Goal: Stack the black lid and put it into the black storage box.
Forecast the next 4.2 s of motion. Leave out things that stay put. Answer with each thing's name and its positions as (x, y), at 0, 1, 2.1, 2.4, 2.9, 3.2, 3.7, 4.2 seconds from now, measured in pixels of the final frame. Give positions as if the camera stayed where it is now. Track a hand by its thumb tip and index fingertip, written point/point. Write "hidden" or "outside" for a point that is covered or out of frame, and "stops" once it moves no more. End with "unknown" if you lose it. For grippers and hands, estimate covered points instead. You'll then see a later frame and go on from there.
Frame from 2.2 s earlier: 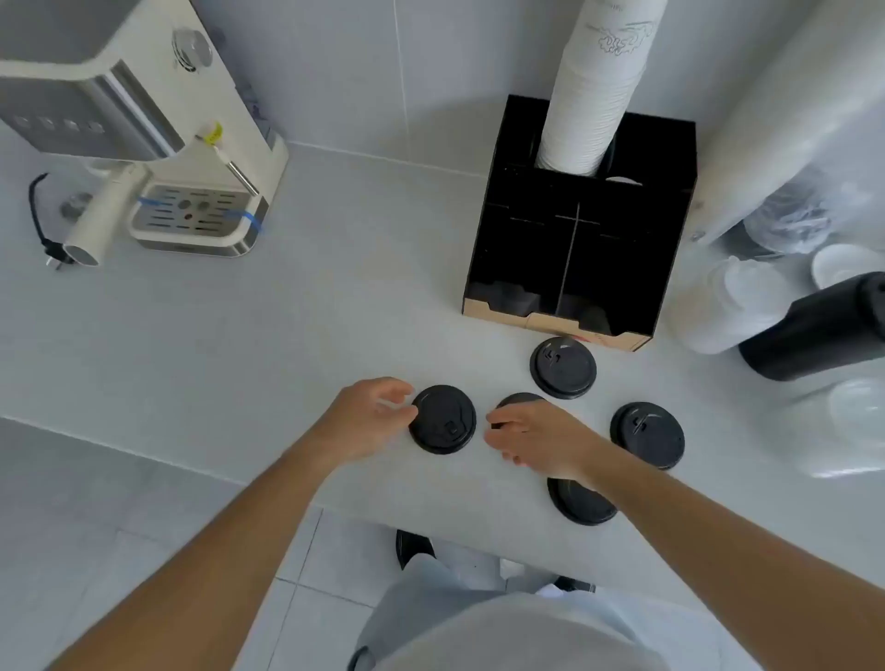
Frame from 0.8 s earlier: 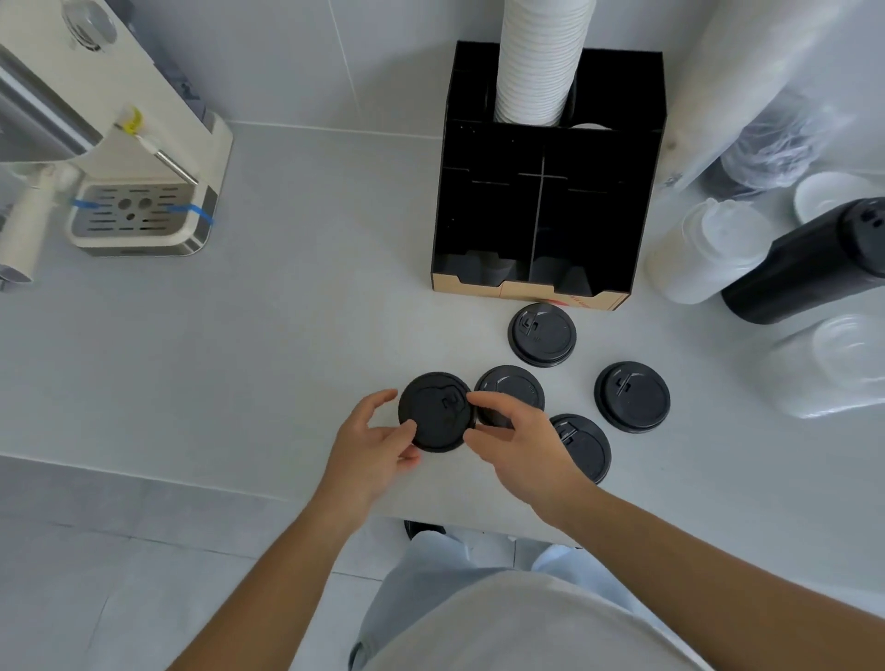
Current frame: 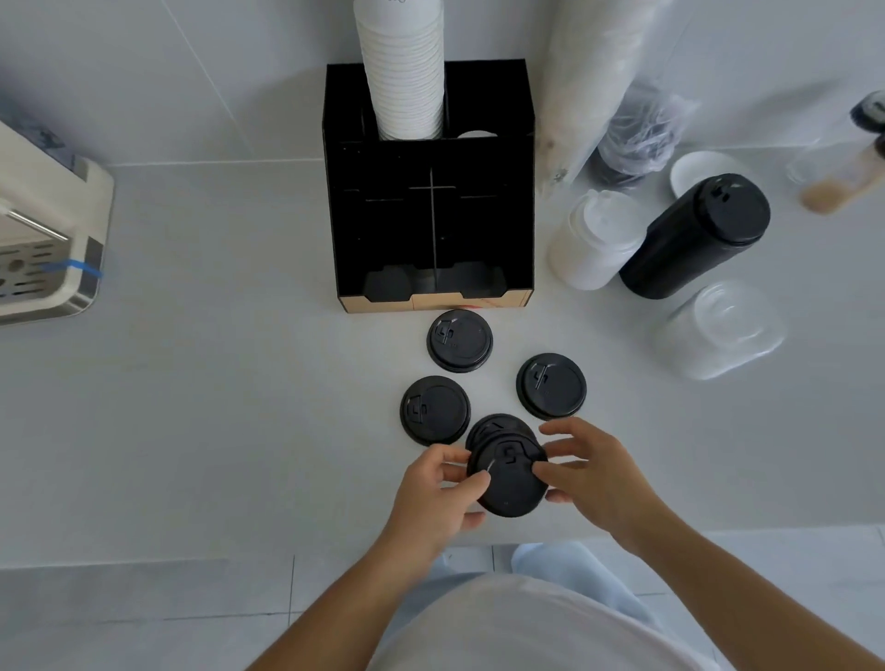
black plastic lid: (509, 475) (503, 453) (562, 397) (561, 382) (565, 382) (555, 383) (469, 405) (431, 413)
left hand: (486, 475)/(478, 461) (476, 461)/(478, 462) (535, 406)/(526, 399) (534, 385)/(538, 402) (537, 396)/(529, 413) (530, 395)/(531, 406) (446, 424)/(453, 427) (417, 434)/(416, 463)
right hand: (537, 469)/(535, 438) (528, 447)/(518, 423) (587, 386)/(578, 369) (582, 368)/(576, 352) (578, 367)/(571, 358) (569, 369)/(567, 360) (485, 380)/(479, 371) (442, 388)/(429, 371)

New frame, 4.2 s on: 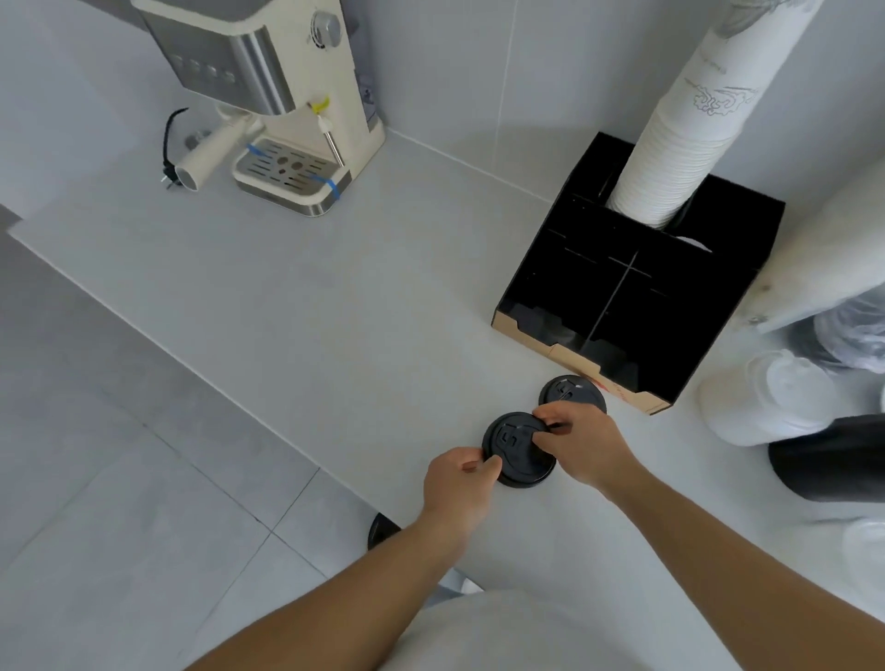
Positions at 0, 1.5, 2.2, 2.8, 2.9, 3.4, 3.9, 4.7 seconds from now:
black plastic lid: (519, 448) (581, 405) (573, 408) (572, 420) (579, 417) (631, 362) (642, 338) (638, 348)
left hand: (495, 457)/(481, 480) (561, 405)/(565, 405) (552, 398)/(554, 402) (555, 416)/(560, 418) (562, 409)/(560, 411) (615, 343)/(622, 340) (638, 283)/(634, 324) (646, 275)/(628, 331)
right hand: (538, 434)/(533, 413) (611, 411)/(609, 391) (599, 412)/(599, 398) (606, 430)/(609, 416) (615, 426)/(616, 412) (660, 383)/(670, 374) (716, 298)/(659, 331) (693, 307)/(663, 339)

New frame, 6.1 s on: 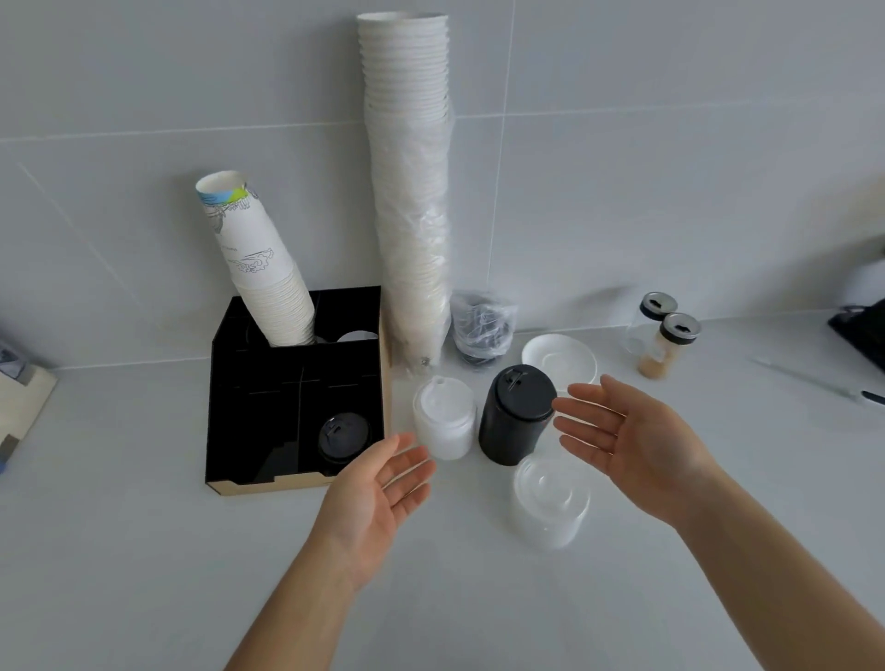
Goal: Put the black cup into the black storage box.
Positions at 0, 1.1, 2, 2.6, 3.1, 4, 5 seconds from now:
tall black lidded cup: (516, 414) (529, 405) (549, 384) (465, 392) (361, 407) (339, 399) (334, 399)
left hand: (397, 441)/(417, 440) (487, 445)/(486, 452) (504, 421)/(513, 415) (423, 436)/(431, 428) (321, 463)/(329, 455) (298, 416)/(326, 432) (293, 414)/(322, 428)
right hand: (597, 383)/(568, 396) (545, 380)/(537, 366) (582, 358)/(572, 342) (484, 374)/(477, 348) (362, 383)/(361, 366) (324, 375)/(332, 367) (323, 373)/(325, 367)

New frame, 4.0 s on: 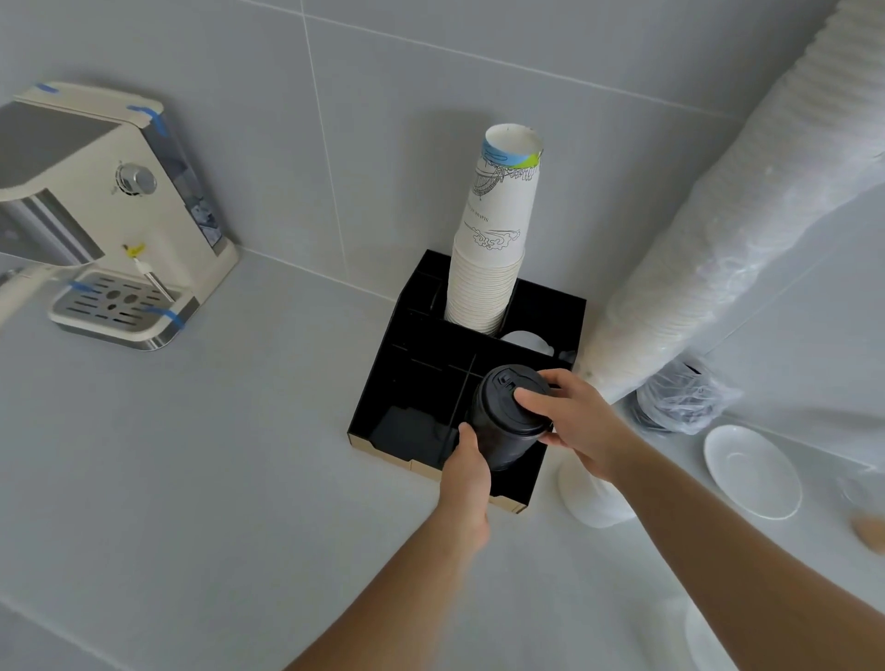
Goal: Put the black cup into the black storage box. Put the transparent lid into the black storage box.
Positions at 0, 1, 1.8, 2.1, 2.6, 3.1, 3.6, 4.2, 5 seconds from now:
stack of transparent lids: (693, 641) (693, 641) (693, 641) (693, 641) (693, 641) (693, 641) (700, 645) (706, 650) (591, 604)
left hand: (467, 419)/(476, 438) (461, 414)/(474, 432) (464, 429)/(458, 446) (469, 463)/(469, 473) (550, 533)/(554, 543) (700, 618)/(683, 628) (694, 635)/(705, 645) (699, 636)/(687, 637) (548, 593)/(553, 587)
right hand: (515, 393)/(519, 382) (511, 387)/(510, 377) (532, 384)/(540, 362) (624, 392)/(611, 386) (826, 560)/(794, 542) (771, 650)/(755, 621) (755, 649)/(735, 633) (776, 654)/(741, 646) (666, 630)/(626, 594)

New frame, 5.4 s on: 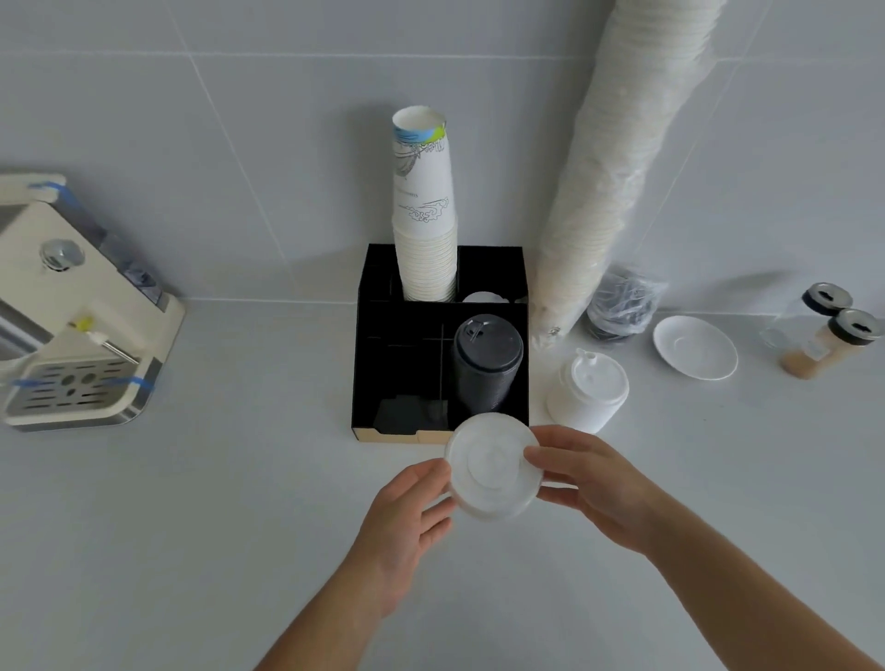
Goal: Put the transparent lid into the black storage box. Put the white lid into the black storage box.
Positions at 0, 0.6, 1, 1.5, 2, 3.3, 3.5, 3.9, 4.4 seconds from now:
stack of transparent lids: (492, 466) (393, 402) (387, 382) (386, 378) (391, 383) stops
left hand: (445, 468)/(455, 465) (359, 421)/(373, 414) (368, 398)/(378, 397) (368, 367)/(381, 376) (347, 355)/(379, 373) (383, 400)/(411, 403) (439, 408)/(463, 412) (519, 414)/(534, 423) (569, 403)/(554, 416)
right hand: (526, 456)/(510, 444) (405, 382)/(392, 373) (384, 353)/(376, 355) (384, 350)/(381, 355) (388, 345)/(395, 349) (573, 374)/(534, 381) (640, 390)/(597, 392) (721, 406)/(679, 407) (687, 395)/(663, 400)

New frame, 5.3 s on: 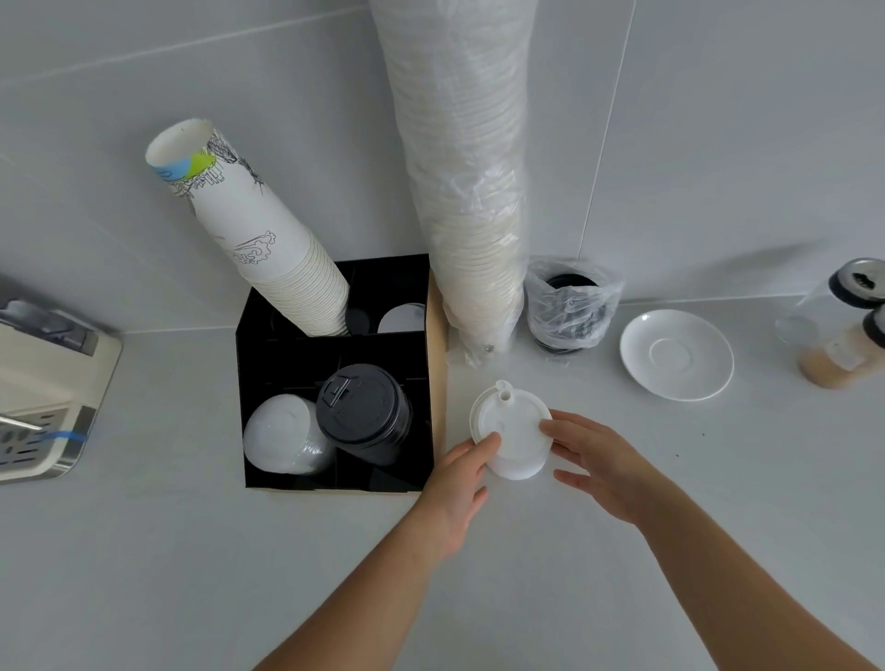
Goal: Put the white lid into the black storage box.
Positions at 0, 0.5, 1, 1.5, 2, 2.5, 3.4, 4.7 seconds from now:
stack of white lids: (510, 432) (522, 446) (471, 445) (319, 288) (293, 195) (352, 255) (373, 276) (364, 300)
left hand: (499, 439)/(499, 436) (508, 451)/(499, 438) (435, 489)/(429, 420) (228, 323)/(265, 251) (244, 219)/(268, 224) (320, 249)/(332, 255) (345, 258)/(363, 266) (290, 321)/(311, 324)
right hand: (537, 426)/(530, 414) (555, 466)/(542, 428) (522, 498)/(502, 412) (347, 301)/(356, 249) (298, 190)/(307, 179) (364, 248)/(375, 245) (375, 279)/(385, 284) (390, 276)/(421, 297)

